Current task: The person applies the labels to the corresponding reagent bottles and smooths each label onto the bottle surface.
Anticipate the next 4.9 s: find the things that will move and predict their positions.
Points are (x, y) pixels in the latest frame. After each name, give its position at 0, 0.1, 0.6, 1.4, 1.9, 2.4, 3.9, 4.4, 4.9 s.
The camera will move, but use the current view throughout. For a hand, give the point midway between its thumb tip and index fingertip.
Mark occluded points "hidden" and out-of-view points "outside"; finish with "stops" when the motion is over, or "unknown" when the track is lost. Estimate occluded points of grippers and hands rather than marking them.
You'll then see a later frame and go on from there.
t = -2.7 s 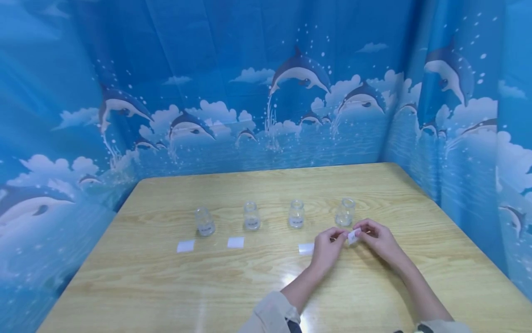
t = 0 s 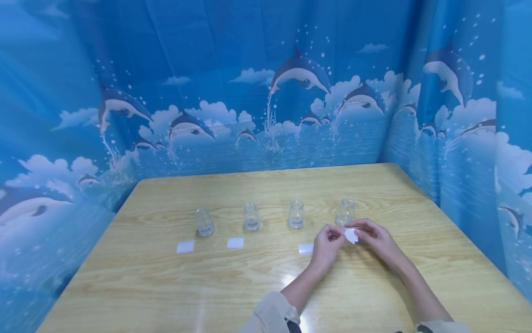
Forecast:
white label with handwritten text: (352, 234) (352, 234) (354, 231) (360, 229) (366, 226) (364, 227) (352, 230) stops
white label backing paper: (351, 237) (351, 237) (351, 235) (349, 234) (356, 245) (356, 250) stops
left hand: (344, 236) (344, 234) (346, 231) (344, 230) (351, 241) (351, 247) (347, 235) (345, 229) (346, 233)
right hand: (353, 228) (353, 228) (357, 226) (365, 224) (372, 221) (370, 222) (357, 225) (351, 232) (356, 229)

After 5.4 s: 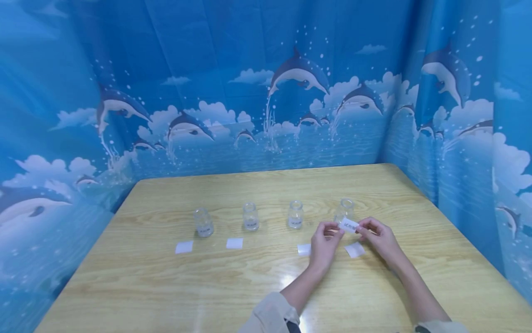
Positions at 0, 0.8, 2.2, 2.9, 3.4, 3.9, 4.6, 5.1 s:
left hand: (342, 228) (344, 231) (341, 224) (340, 221) stops
right hand: (357, 229) (355, 230) (353, 222) (353, 221) (354, 218) (352, 218) (353, 221) (349, 222)

